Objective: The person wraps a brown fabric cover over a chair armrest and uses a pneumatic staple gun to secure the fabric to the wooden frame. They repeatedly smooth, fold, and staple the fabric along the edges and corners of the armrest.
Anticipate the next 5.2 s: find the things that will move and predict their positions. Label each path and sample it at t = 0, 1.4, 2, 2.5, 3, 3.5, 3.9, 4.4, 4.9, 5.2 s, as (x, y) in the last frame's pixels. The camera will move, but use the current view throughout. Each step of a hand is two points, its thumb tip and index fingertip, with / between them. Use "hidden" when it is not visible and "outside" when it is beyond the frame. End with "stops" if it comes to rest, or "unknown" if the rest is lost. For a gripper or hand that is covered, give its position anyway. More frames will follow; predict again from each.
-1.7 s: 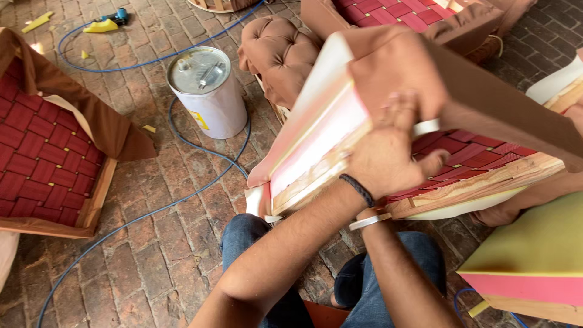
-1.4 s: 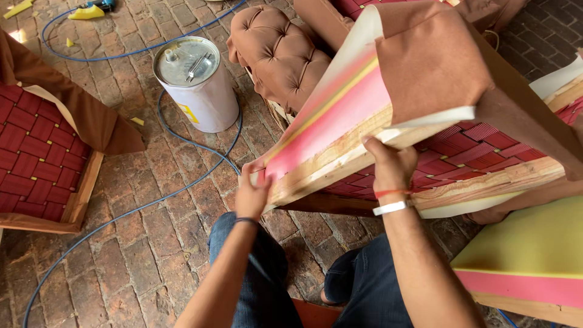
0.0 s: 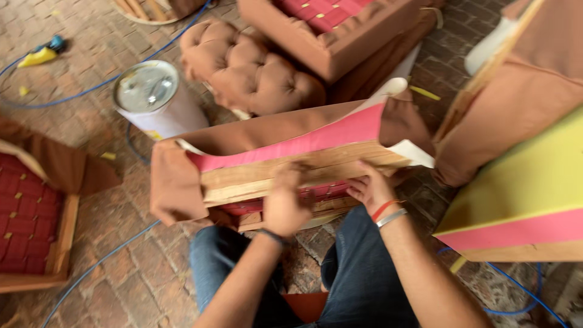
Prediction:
wooden chair frame with brown fabric cover and red webbing: (291, 164) (282, 159) (286, 157) (286, 157) (287, 154) (287, 156) (286, 158) (284, 165) (294, 163) (272, 158)
blue pneumatic staple gun: hidden outside outside (580, 168) (424, 185) (428, 188) (420, 192) (419, 192) (238, 190) (226, 186)
left hand: (308, 193)/(307, 174) (386, 172)/(397, 166) (405, 161)/(409, 124) (405, 160)/(409, 124) (400, 161)/(408, 122) (396, 164)/(409, 124) (381, 160)/(409, 126) (347, 194)/(352, 157) (188, 198)/(180, 180) (178, 186)/(178, 183)
right hand: (359, 163)/(355, 162) (403, 159)/(400, 156) (536, 162)/(547, 151) (547, 188)/outside (403, 195)/(406, 196) (405, 198)/(410, 187) (399, 201)/(402, 199) (403, 206)/(412, 200) (238, 205)/(242, 187) (225, 202)/(234, 198)

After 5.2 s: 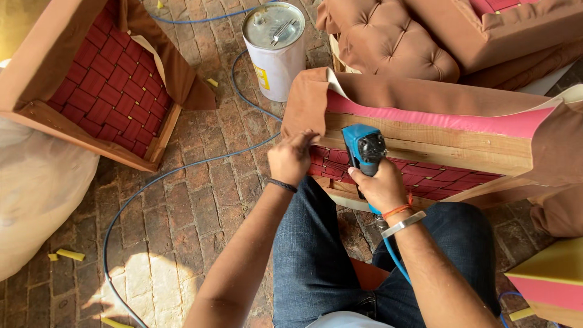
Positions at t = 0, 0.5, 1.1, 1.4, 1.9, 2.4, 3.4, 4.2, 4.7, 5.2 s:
wooden chair frame with brown fabric cover and red webbing: (428, 141) (411, 137) (410, 136) (408, 133) (402, 134) (407, 141) (412, 148) (412, 142) (425, 133) (434, 126)
blue pneumatic staple gun: (365, 153) (311, 119) (336, 129) (331, 154) (297, 166) (295, 170) (458, 195) outside outside outside
left hand: (310, 137)/(311, 133) (306, 152)/(312, 148) (283, 143)/(283, 133) (294, 135)/(298, 119) (284, 130)/(295, 118) (282, 133)/(296, 125) (279, 148)/(289, 130) (549, 189)/(556, 164) (517, 193)/(528, 169) (495, 132)/(503, 106)
right hand: (351, 170)/(358, 169) (306, 137)/(315, 141) (329, 151)/(333, 152) (320, 171)/(324, 163) (297, 178)/(306, 150) (300, 185)/(306, 158) (424, 196)/(436, 182) outside outside outside

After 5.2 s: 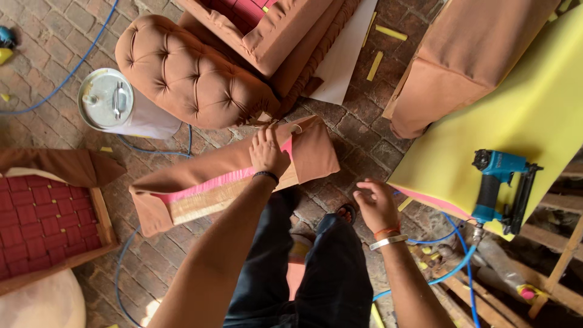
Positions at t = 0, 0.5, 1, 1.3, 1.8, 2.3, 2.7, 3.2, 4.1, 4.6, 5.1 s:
wooden chair frame with brown fabric cover and red webbing: (235, 175) (244, 178) (253, 170) (254, 171) (260, 167) (265, 162) (274, 166) (267, 174) (285, 172) (278, 177) (286, 173)
left hand: (280, 150)/(276, 128) (300, 138)/(296, 144) (275, 154)/(276, 150) (279, 162)/(277, 162) (264, 174)/(272, 175) (309, 167)/(323, 166) (326, 163)/(319, 162) (288, 155)/(281, 161) (323, 176)/(321, 176) (326, 179)/(323, 178) (319, 161)/(325, 146)
right hand: (357, 194)/(361, 185) (301, 156)/(285, 164) (317, 148)/(316, 144) (312, 141)/(310, 146) (298, 159)/(305, 162) (306, 162)/(317, 159) (329, 177)/(341, 182) (316, 173)/(311, 177) (322, 189)/(320, 193) (323, 192)/(315, 207) (327, 195)/(319, 208)

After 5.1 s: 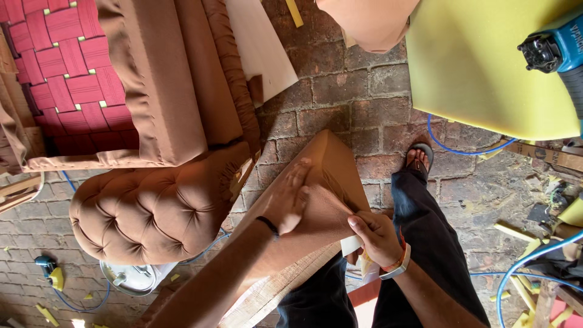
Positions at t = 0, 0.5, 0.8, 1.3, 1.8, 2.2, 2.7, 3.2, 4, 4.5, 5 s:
wooden chair frame with brown fabric cover and red webbing: (291, 232) (283, 250) (279, 251) (283, 246) (270, 250) (262, 261) (254, 268) (248, 264) (248, 260) (238, 256) (207, 277)
blue pneumatic staple gun: (558, 55) (558, 55) (558, 55) (558, 55) (558, 55) outside (418, 209) (385, 222) (401, 230) (372, 194) (125, 239)
left hand: (313, 181)/(305, 155) (335, 198)/(337, 194) (340, 196)/(329, 194) (319, 185)/(309, 159) (361, 214)/(340, 179) (369, 216)/(341, 174) (371, 215)/(343, 172) (364, 213)/(344, 172) (376, 233)/(346, 175) (274, 233)/(241, 218) (218, 290)/(206, 275)
right hand: (354, 218)/(357, 237) (350, 221)/(352, 235) (350, 219)/(352, 233) (355, 220)/(354, 227) (369, 220)/(371, 227) (536, 84)/outside (424, 244)/(429, 227) (393, 247)/(395, 237) (406, 256)/(412, 246) (375, 222)/(376, 201) (143, 250)/(105, 246)

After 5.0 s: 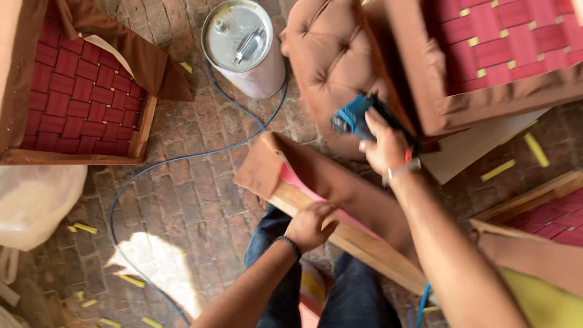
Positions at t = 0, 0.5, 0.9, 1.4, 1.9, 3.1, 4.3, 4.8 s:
wooden chair frame with brown fabric cover and red webbing: (342, 210) (341, 206) (335, 204) (330, 193) (336, 198) (340, 190) (327, 185) (320, 178)
blue pneumatic staple gun: (366, 120) (358, 104) stops
left hand: (334, 225)/(339, 206) (263, 175)/(268, 174) (263, 174)/(269, 173) (259, 160)/(270, 175) (278, 167)/(276, 182) (265, 197)/(266, 192) (275, 174)/(273, 180) (271, 163)/(263, 178)
right hand: (359, 141)/(365, 105) (312, 132)/(307, 112) (287, 176)/(281, 151) (276, 171)/(270, 169) (271, 177)/(270, 167) (266, 202)/(268, 200) (270, 181)/(277, 185) (265, 180)/(273, 180)

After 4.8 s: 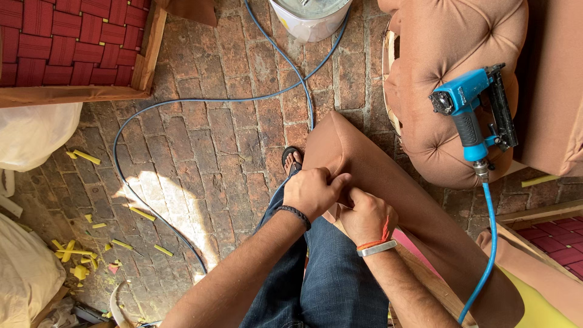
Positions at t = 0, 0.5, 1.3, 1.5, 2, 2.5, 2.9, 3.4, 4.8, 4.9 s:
wooden chair frame with brown fabric cover and red webbing: (410, 219) (407, 219) (412, 212) (414, 216) (413, 222) (412, 229) (406, 231) (407, 218) (408, 235) (413, 236)
blue pneumatic staple gun: (474, 109) (474, 109) (474, 109) (474, 109) (474, 109) (474, 109) (469, 103) (344, 208) (340, 210) (357, 207)
left hand: (347, 179)/(329, 191) (339, 185)/(324, 199) (324, 187)/(320, 200) (325, 187)/(322, 200) (316, 192)/(315, 205) (312, 191)/(309, 199) (315, 190)/(310, 199) (318, 188)/(316, 194) (313, 194)/(311, 197) (313, 195)/(309, 201)
right hand: (334, 197)/(344, 200) (383, 197)/(381, 184) (329, 180)/(334, 178) (377, 164)/(377, 145) (322, 163)/(328, 142) (398, 139)/(415, 118) (457, 131)/(493, 98) (331, 224)/(346, 205) (345, 226)/(349, 217) (354, 233)/(367, 229)

